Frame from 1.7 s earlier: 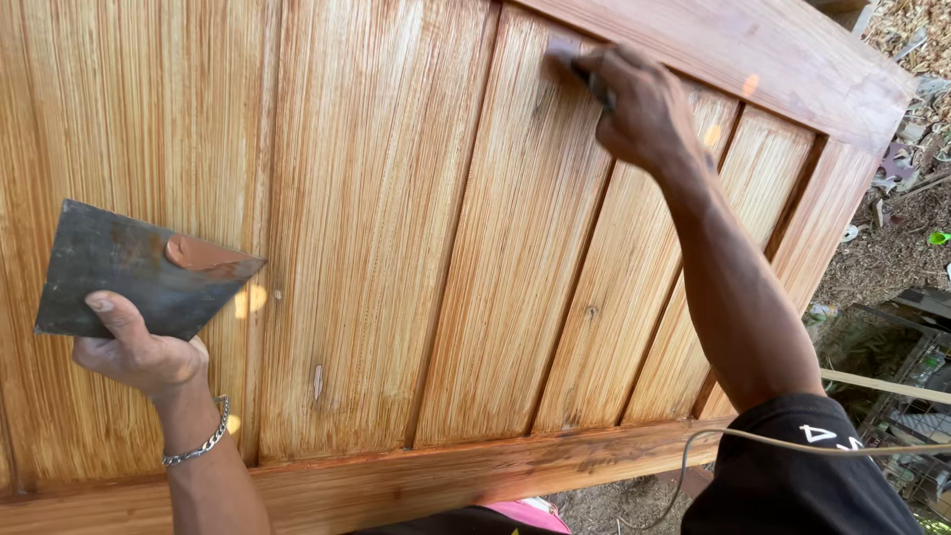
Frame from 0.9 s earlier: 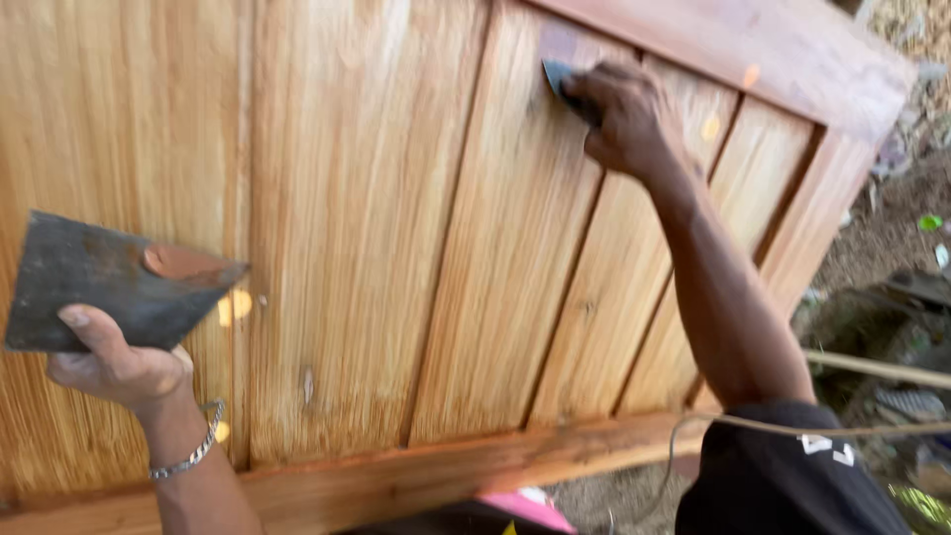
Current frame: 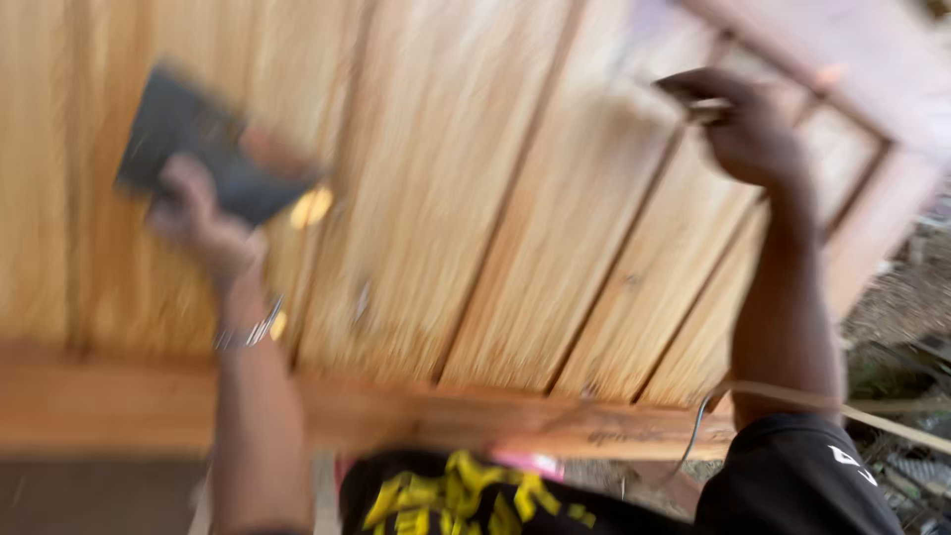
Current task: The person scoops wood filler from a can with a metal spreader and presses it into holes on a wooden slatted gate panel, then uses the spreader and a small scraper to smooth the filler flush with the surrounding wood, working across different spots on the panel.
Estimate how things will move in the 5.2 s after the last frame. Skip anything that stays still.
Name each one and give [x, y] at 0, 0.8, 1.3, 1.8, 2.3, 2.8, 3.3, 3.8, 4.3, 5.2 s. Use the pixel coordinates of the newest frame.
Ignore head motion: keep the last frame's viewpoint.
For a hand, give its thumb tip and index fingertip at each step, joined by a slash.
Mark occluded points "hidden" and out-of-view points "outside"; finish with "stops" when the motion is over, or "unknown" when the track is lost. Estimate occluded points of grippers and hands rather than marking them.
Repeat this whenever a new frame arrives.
metal spreader with wood filler: [211, 149] [242, 389] [491, 444] [571, 401] [463, 301] [452, 305] [476, 318] [466, 314] [463, 306] hidden
small dark metal scraper: [689, 98] [654, 286] [549, 496] [645, 412] [752, 312] [775, 196] [766, 73] [780, 79] [784, 111] [700, 321]
left hand: [186, 171]/[192, 147] [205, 426]/[218, 370] [475, 444]/[479, 417] [568, 393]/[564, 377] [455, 309]/[437, 288] [450, 319]/[427, 299] [479, 323]/[457, 300] [461, 326]/[445, 310] [460, 318]/[446, 305] unknown
right hand: [715, 120]/[665, 81] [676, 316]/[656, 269] [548, 520]/[541, 523] [636, 459]/[610, 445] [765, 318]/[743, 294] [802, 215]/[774, 179] [796, 102]/[768, 61] [822, 104]/[773, 72] [798, 117]/[765, 103] [723, 318]/[680, 314]

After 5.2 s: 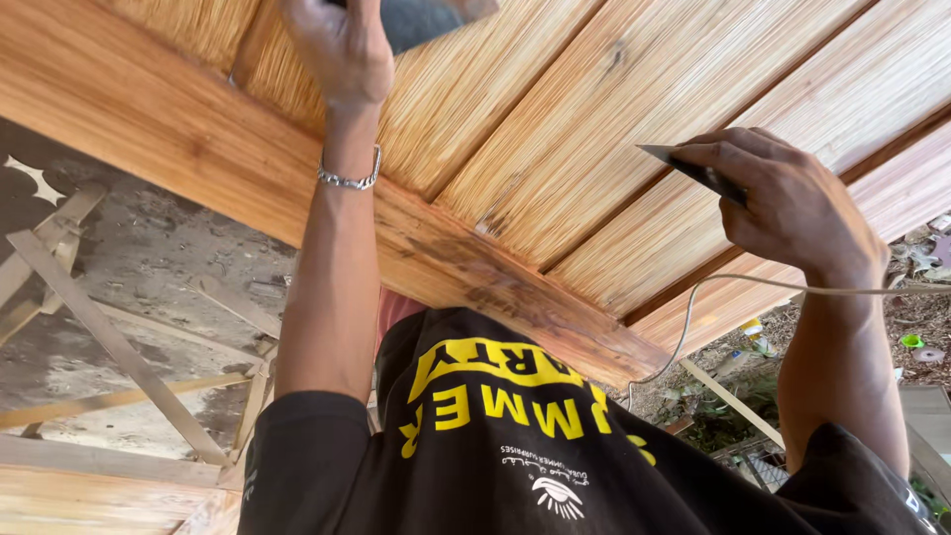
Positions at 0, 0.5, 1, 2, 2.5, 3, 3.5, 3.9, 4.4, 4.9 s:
metal spreader with wood filler: hidden hidden [387, 154] [543, 155] [542, 72] [690, 146] [747, 276] [724, 376] [809, 371] [733, 254]
small dark metal scraper: [695, 171] [700, 246] [736, 355] [747, 343] [761, 318] [779, 305] [778, 336] [758, 387] [824, 393] [874, 320]
right hand: [729, 177]/[672, 150] [732, 267]/[684, 223] [756, 379]/[733, 344] [748, 365]/[755, 325] [760, 338]/[773, 297] [755, 338]/[795, 293] [747, 349]/[789, 333] [765, 384]/[770, 379] [809, 396]/[833, 395] [858, 347]/[827, 327]

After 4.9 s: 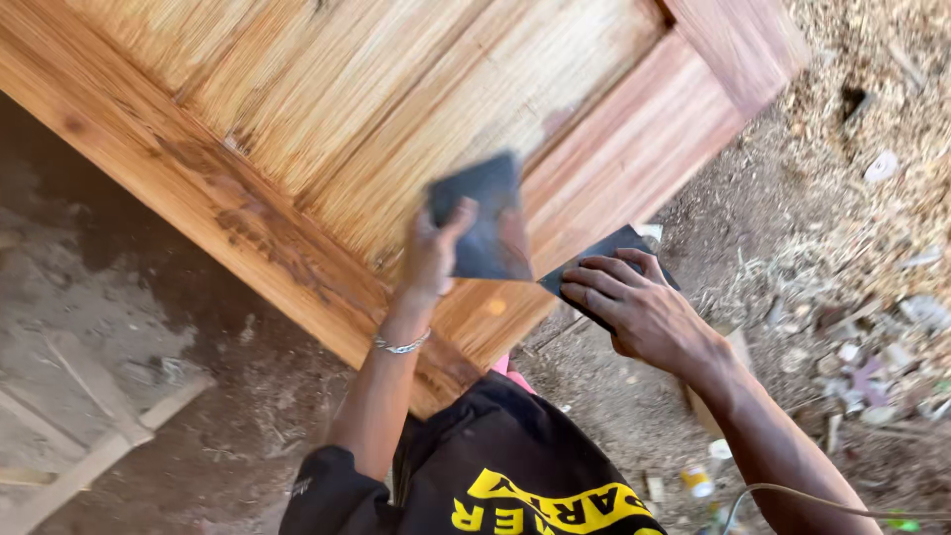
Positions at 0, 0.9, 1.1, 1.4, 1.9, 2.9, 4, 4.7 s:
metal spreader with wood filler: [481, 220] [413, 183] [414, 182] [392, 166] [703, 8] outside outside [725, 33]
small dark metal scraper: [606, 273] [523, 46] [508, 60] [528, 65] outside outside outside [514, 23]
left hand: [464, 200]/[465, 188] [399, 190]/[410, 193] [401, 191]/[411, 195] [381, 176]/[380, 169] [670, 21]/[657, 15] outside/[929, 54] outside [751, 37]/[725, 54]
right hand: [613, 315]/[563, 278] [541, 52]/[501, 40] [529, 64]/[490, 55] [559, 64]/[499, 65] outside outside outside outside

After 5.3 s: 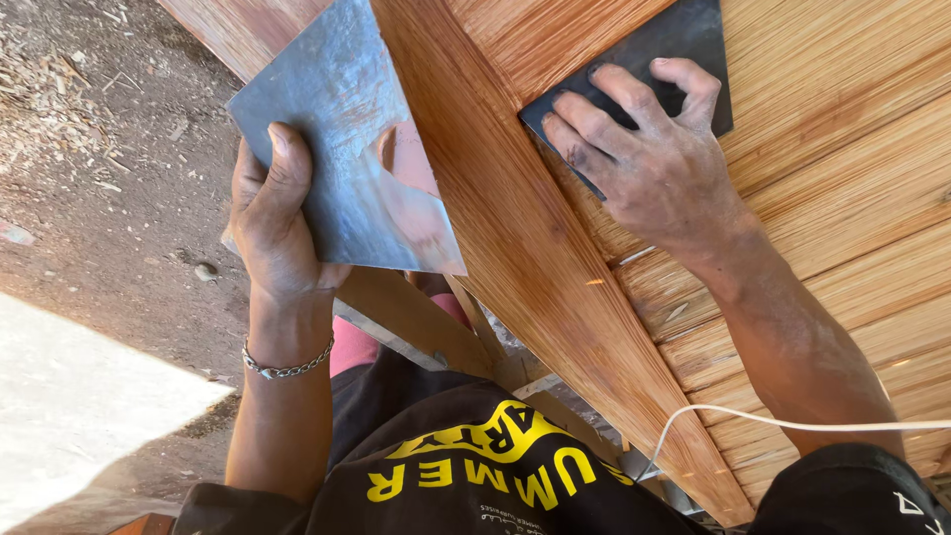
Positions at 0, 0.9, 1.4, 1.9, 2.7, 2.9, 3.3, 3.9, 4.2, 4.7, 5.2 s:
metal spreader with wood filler: [349, 152] [337, 165] [313, 182] [316, 207] [445, 258] [424, 209] [498, 158] outside [288, 91] [312, 84] [351, 59]
small dark metal scraper: [636, 92] [648, 93] [635, 99] [571, 80] [683, 206] [678, 125] [704, 182] [865, 68] [847, 32] [831, 85] [820, 95]
left hand: [274, 134]/[310, 106] [258, 148]/[295, 118] [224, 164]/[267, 133] [235, 188]/[279, 152] [404, 217]/[441, 198] [366, 173]/[396, 149] [482, 123]/[496, 114] [271, 19]/outside [304, 98]/[218, 79] [265, 104]/[254, 77] [312, 82]/[318, 56]
right hand: [582, 142]/[554, 123] [596, 144]/[560, 116] [638, 147]/[572, 98] [621, 69]/[567, 70] [647, 275]/[624, 201] [646, 179]/[600, 114] [637, 276]/[600, 221] [773, 141]/[748, 102] [760, 115]/[729, 80] [759, 166]/[728, 124] [744, 187]/[728, 95]

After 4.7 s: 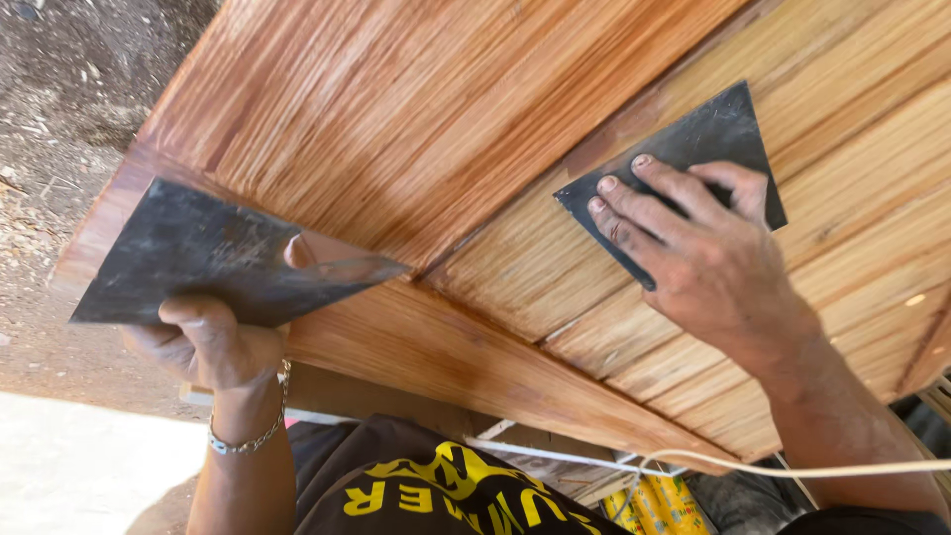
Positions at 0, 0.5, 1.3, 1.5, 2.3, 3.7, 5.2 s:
metal spreader with wood filler: [220, 263] [245, 254] [235, 246] [265, 233] [416, 247] [444, 307] [424, 306]
small dark metal scraper: [678, 178] [669, 189] [729, 151] [714, 166] [618, 301] [744, 72] [657, 147]
left hand: [177, 311]/[167, 266] [209, 303]/[218, 247] [196, 283]/[204, 242] [222, 280]/[219, 228] [358, 252]/[370, 219] [389, 287]/[419, 257] [365, 288]/[396, 257]
right hand: [634, 246]/[599, 218] [626, 262]/[592, 199] [692, 218]/[642, 174] [683, 229]/[628, 188] [592, 360]/[564, 336] [690, 152]/[630, 143] [686, 176]/[636, 128]

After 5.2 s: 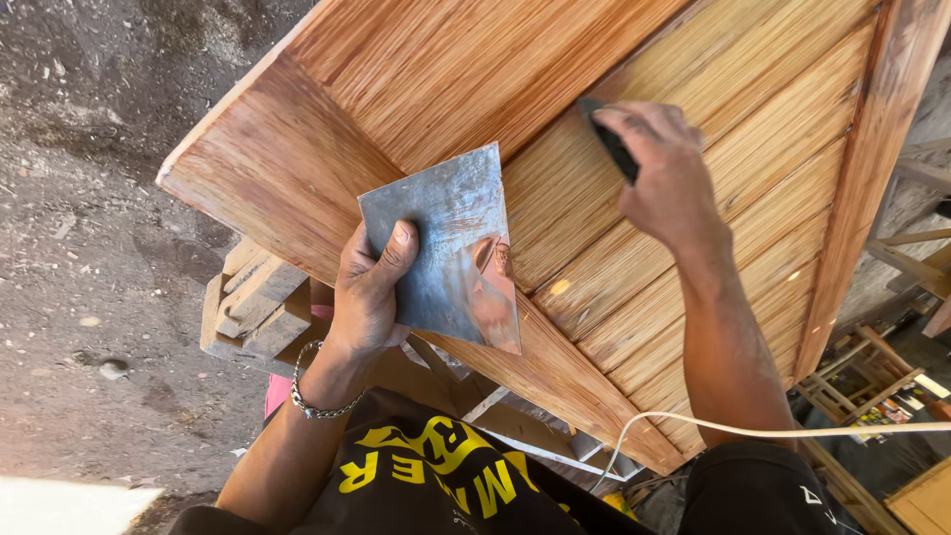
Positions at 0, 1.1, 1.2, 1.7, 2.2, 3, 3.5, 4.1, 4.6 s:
metal spreader with wood filler: [447, 248] [438, 242] [427, 243] [372, 259] [456, 301] [468, 269] [379, 129] [380, 145] [392, 168]
small dark metal scraper: [612, 137] [681, 57] [673, 64] [619, 114] [537, 385] [611, 300] [628, 181] [623, 124] [630, 135]
left hand: [402, 229]/[421, 210] [389, 243]/[412, 225] [379, 246]/[403, 228] [330, 265]/[359, 242] [439, 300]/[449, 281] [464, 253]/[465, 225] [364, 136]/[354, 103] [361, 153]/[354, 131] [371, 172]/[367, 146]
right hand: [634, 159]/[598, 121] [653, 81]/[602, 62] [648, 84]/[592, 66] [683, 136]/[597, 113] [523, 388]/[525, 356] [583, 344]/[553, 327] [598, 224]/[561, 198] [598, 163]/[560, 142] [613, 168]/[582, 124]

